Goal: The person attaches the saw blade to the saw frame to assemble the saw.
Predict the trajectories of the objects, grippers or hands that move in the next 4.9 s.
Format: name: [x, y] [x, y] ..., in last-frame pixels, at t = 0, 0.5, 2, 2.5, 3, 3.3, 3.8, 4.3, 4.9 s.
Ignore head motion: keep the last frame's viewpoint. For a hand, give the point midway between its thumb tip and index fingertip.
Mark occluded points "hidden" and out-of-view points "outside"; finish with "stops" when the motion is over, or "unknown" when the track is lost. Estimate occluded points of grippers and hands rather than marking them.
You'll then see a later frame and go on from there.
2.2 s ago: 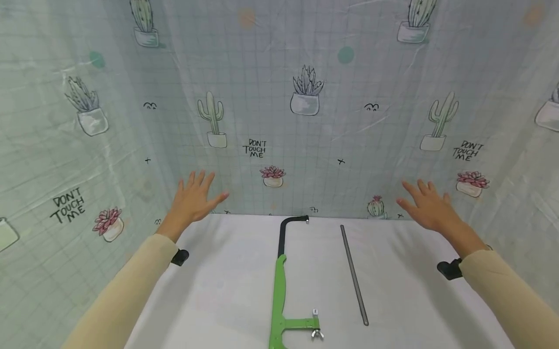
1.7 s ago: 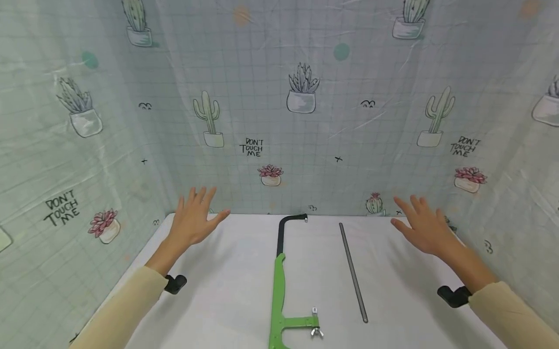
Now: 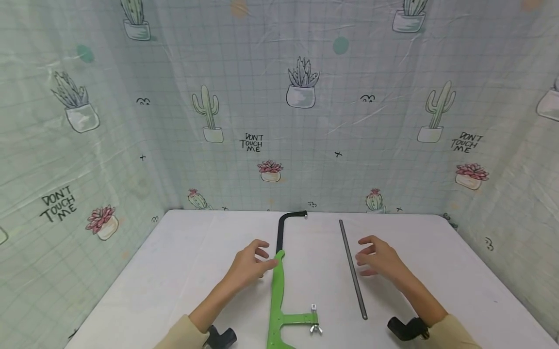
left hand: [271, 255] [285, 281] [276, 291] [285, 304] [286, 318] stops
right hand: [357, 251] [351, 258] [350, 266] stops

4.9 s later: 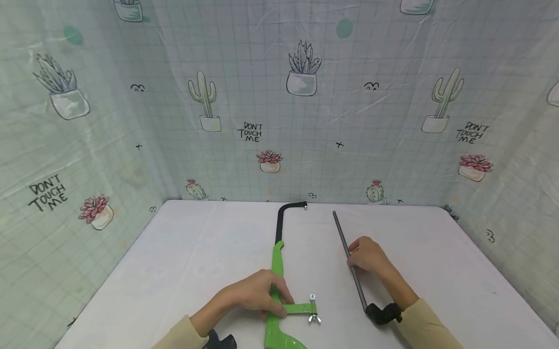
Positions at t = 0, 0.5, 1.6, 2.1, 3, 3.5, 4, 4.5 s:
gray metal saw blade: [350, 261] [347, 255] [333, 251] [326, 250] [317, 249] stops
right hand: [349, 257] [345, 252] [330, 248] [324, 250] [316, 251] stops

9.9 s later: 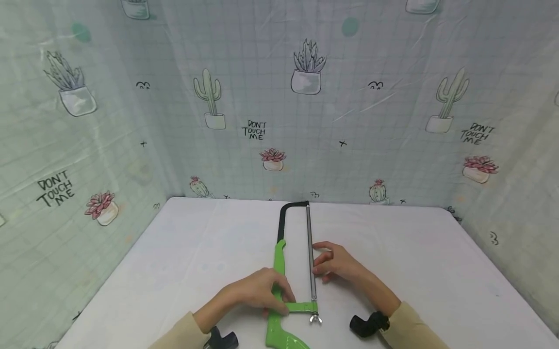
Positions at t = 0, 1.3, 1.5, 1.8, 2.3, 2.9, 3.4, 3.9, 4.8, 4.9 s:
right hand: [312, 259] [313, 260] [315, 261] [315, 265] [320, 280] [321, 314] [319, 323] [319, 323] [318, 327] [319, 328]

